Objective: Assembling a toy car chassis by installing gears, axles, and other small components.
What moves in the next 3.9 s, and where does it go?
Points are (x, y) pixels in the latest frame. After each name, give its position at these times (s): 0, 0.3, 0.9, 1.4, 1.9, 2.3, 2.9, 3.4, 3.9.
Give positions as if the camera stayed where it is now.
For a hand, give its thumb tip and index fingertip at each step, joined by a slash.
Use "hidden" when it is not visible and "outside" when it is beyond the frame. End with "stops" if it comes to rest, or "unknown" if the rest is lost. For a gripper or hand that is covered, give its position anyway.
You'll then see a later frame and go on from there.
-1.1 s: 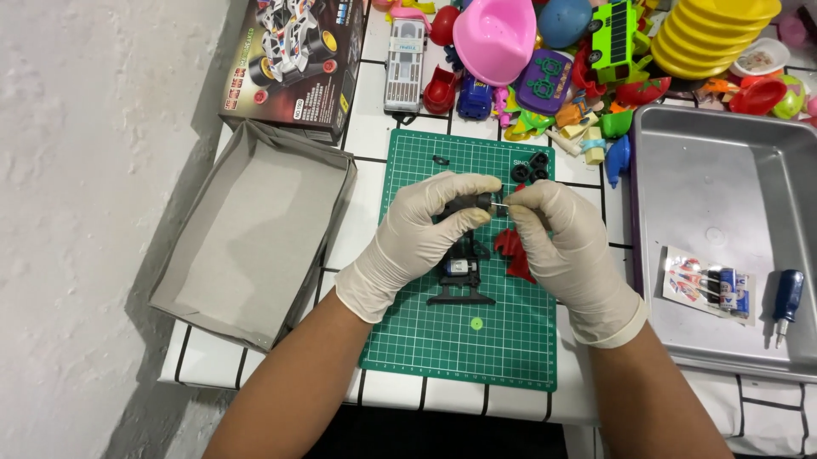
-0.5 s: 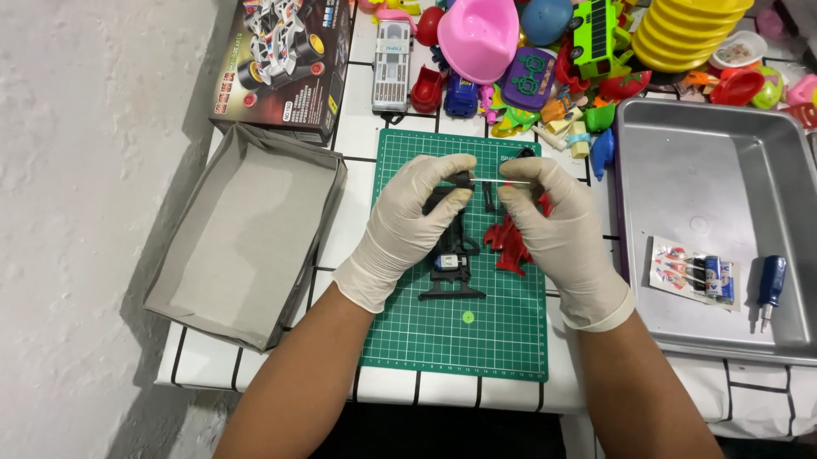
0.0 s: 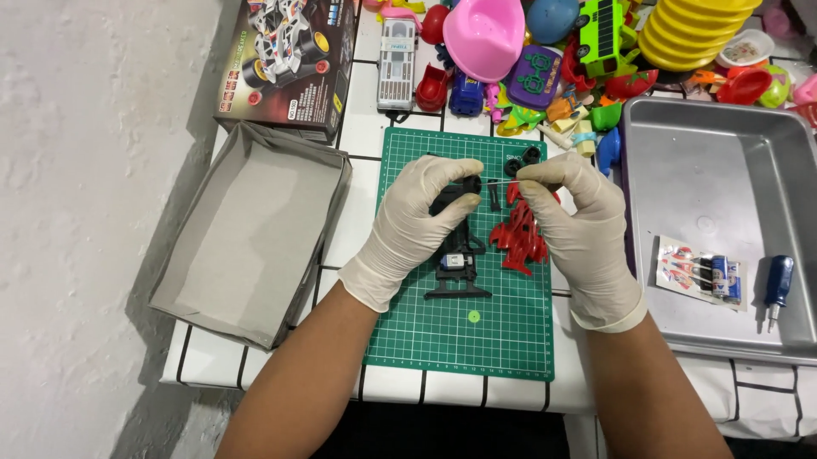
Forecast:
black wheel with metal axle: (475, 184) (479, 182) (524, 130) (511, 147) (511, 150) (512, 152) (520, 161) stops
left hand: (482, 192)/(481, 166) (480, 190)/(481, 163) (442, 169)/(444, 144) (443, 167)/(449, 146) (443, 169)/(451, 151) (439, 165)/(446, 149) (469, 182)/(466, 171) (467, 185)/(468, 179) (456, 182)/(459, 177)
right hand: (516, 178)/(521, 171) (525, 168)/(531, 161) (553, 106)/(549, 99) (522, 123)/(521, 111) (525, 129)/(522, 115) (532, 134)/(528, 114) (663, 247)/(664, 244) (734, 284)/(739, 268) (717, 280)/(721, 270)

